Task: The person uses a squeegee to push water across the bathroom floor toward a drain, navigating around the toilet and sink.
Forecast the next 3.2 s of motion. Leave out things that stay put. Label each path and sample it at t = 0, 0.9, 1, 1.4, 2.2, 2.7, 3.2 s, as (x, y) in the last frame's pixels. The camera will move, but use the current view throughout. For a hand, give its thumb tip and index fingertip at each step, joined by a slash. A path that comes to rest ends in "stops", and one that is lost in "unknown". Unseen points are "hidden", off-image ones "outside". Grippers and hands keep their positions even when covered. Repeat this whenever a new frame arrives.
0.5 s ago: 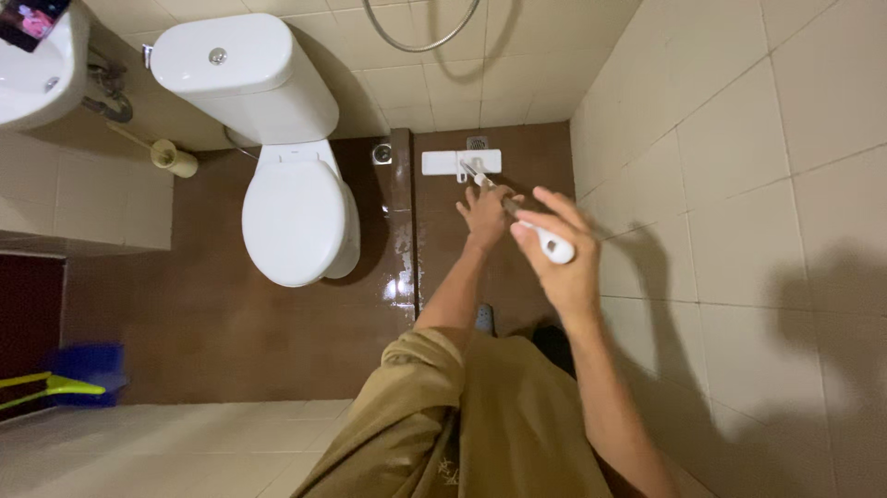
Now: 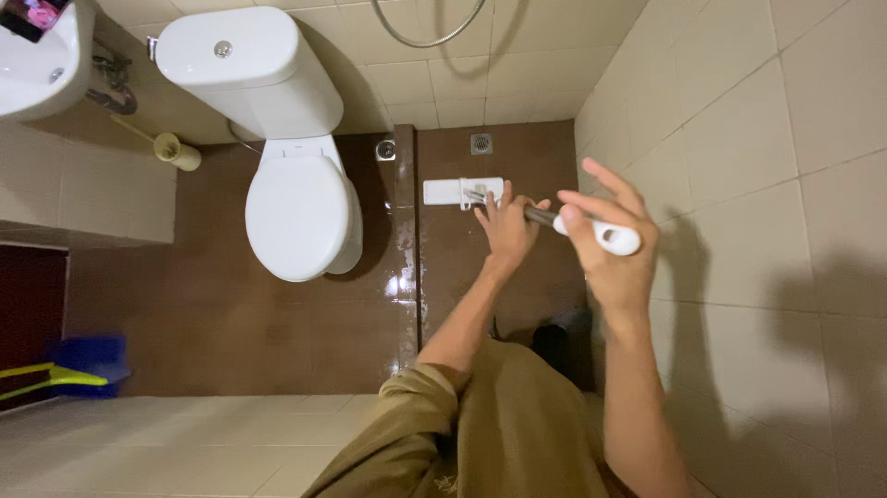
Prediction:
white long-handled floor squeegee: (496, 202) (514, 180) (526, 188) (549, 168) (606, 145) (644, 136) (656, 134)
left hand: (548, 208)/(532, 207) (555, 206)/(544, 202) (572, 207)/(561, 202) (573, 191)/(575, 178) (626, 177)/(618, 166) (639, 171)/(638, 157) (655, 178)/(649, 161)
right hand: (566, 215)/(566, 197) (581, 234)/(589, 211) (617, 219)/(626, 193) (645, 179)/(652, 157) (739, 169)/(743, 147) (730, 171)/(738, 144) (767, 179)/(762, 160)

